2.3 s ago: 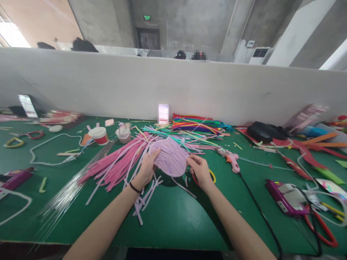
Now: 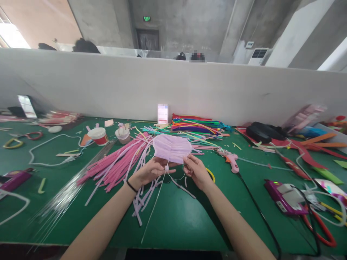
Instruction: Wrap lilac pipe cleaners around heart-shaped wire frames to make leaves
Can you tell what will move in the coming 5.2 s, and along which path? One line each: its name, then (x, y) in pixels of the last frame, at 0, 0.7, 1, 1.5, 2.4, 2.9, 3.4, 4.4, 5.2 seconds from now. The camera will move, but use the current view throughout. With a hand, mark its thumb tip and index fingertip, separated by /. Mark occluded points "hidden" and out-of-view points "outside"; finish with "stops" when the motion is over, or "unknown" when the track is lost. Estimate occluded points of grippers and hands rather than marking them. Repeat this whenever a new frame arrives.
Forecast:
lilac pipe-cleaner leaf on heart-shaped wire frame: (171, 149) (167, 154) stops
left hand: (167, 168)/(172, 156) (171, 164)/(173, 167) (173, 165)/(174, 167) (173, 166)/(173, 169) (172, 164)/(172, 167) (171, 164)/(171, 167) (172, 165)/(172, 166) (171, 164)/(172, 165) (172, 163)/(173, 161)
right hand: (184, 158)/(185, 161) (175, 169)/(175, 172) (175, 170)/(175, 174) (175, 171)/(175, 173) (174, 170)/(175, 174) (173, 170)/(174, 174) (173, 171)/(174, 175) (174, 170)/(174, 174) (182, 163)/(183, 165)

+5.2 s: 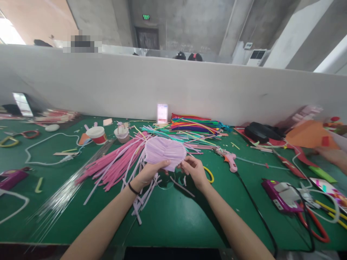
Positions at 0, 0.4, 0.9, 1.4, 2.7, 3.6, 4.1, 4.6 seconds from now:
lilac pipe-cleaner leaf on heart-shaped wire frame: (165, 153) (167, 154) (165, 153) (165, 153) (170, 157) (176, 155) (183, 160) (174, 166)
left hand: (171, 162)/(172, 160) (172, 164)/(173, 162) (171, 162)/(171, 164) (171, 163)/(171, 165) (171, 161)/(172, 155) (171, 160)/(174, 159) (154, 149)/(151, 140) (146, 154)/(148, 145)
right hand: (182, 162)/(183, 164) (181, 163)/(183, 166) (184, 160)/(182, 164) (183, 161)/(182, 164) (179, 163)/(178, 160) (190, 154)/(186, 157) (198, 151)/(193, 154) (185, 160)/(185, 157)

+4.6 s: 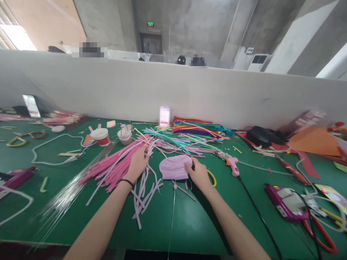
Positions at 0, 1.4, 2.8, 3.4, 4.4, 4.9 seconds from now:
lilac pipe-cleaner leaf on heart-shaped wire frame: (176, 168) (177, 174) (172, 162) (178, 162) (176, 165) (178, 165)
long lilac pipe cleaner: (146, 160) (183, 158) (211, 163) (197, 183) (193, 184) (193, 186)
left hand: (148, 156)/(150, 147) (176, 164)/(178, 162) (159, 152)/(162, 153) (164, 154)/(165, 153) (154, 151)/(154, 148) (173, 174)/(171, 174)
right hand: (187, 163)/(187, 160) (185, 160)/(182, 158) (226, 149)/(220, 158) (192, 162)/(193, 166) (188, 163)/(191, 170) (186, 173)/(186, 170)

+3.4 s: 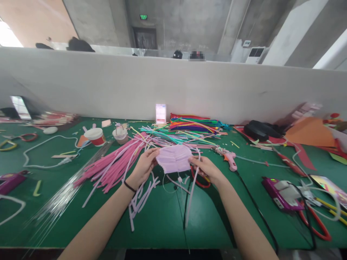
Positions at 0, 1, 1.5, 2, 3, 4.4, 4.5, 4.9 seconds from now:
short lilac pipe cleaner: hidden hidden hidden hidden (153, 170) (174, 179) (175, 178) (174, 171)
left hand: (161, 152)/(162, 151) (150, 149)/(150, 147) (171, 171)/(169, 172) (163, 165)/(164, 164) (152, 174)/(147, 178) (165, 163)/(162, 169) (163, 164)/(161, 168) (163, 174)/(162, 171)
right hand: (189, 159)/(190, 163) (185, 160)/(189, 167) (184, 170)/(183, 167) (187, 175)/(186, 174) (157, 183)/(157, 176) (183, 169)/(182, 170) (187, 170)/(188, 172) (186, 169)/(188, 174)

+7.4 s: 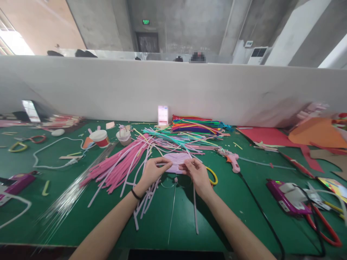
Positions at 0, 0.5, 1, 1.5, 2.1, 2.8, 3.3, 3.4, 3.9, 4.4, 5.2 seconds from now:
short lilac pipe cleaner: (177, 164) (177, 164) (180, 165) (181, 166) (180, 164) (179, 164) (191, 170) (189, 171) (182, 176) (178, 176) (175, 173)
left hand: (173, 164)/(172, 165) (173, 165)/(172, 167) (178, 168)/(179, 171) (177, 171)/(177, 177) (176, 168)/(176, 173) (165, 159)/(165, 163) (167, 172)/(167, 171) (167, 176)/(168, 172) (166, 179)/(169, 175) (170, 179)/(170, 177) (165, 168)/(165, 170)
right hand: (186, 160)/(186, 165) (179, 170)/(184, 155) (182, 164)/(182, 160) (185, 161)/(186, 163) (194, 157)/(193, 154) (195, 157)/(195, 159) (196, 164)/(199, 168) (195, 166)/(198, 169) (192, 171)/(193, 173) (191, 170)/(191, 173) (187, 174)/(183, 173)

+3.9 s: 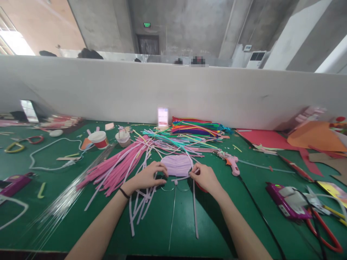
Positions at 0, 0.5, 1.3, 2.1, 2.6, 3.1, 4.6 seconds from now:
short lilac pipe cleaner: (181, 178) (178, 179) (174, 176) (173, 173) (173, 170) (171, 167) (175, 168)
left hand: (166, 182)/(168, 178) (170, 182)/(170, 179) (164, 171)/(164, 173) (167, 165)/(167, 165) (167, 165)/(167, 162) (169, 163)/(167, 156) (175, 168)/(173, 159)
right hand: (192, 174)/(193, 176) (191, 173)/(191, 176) (187, 177)/(182, 176) (178, 176)/(174, 177) (178, 171)/(176, 171) (175, 169)/(173, 170) (179, 172)/(178, 173)

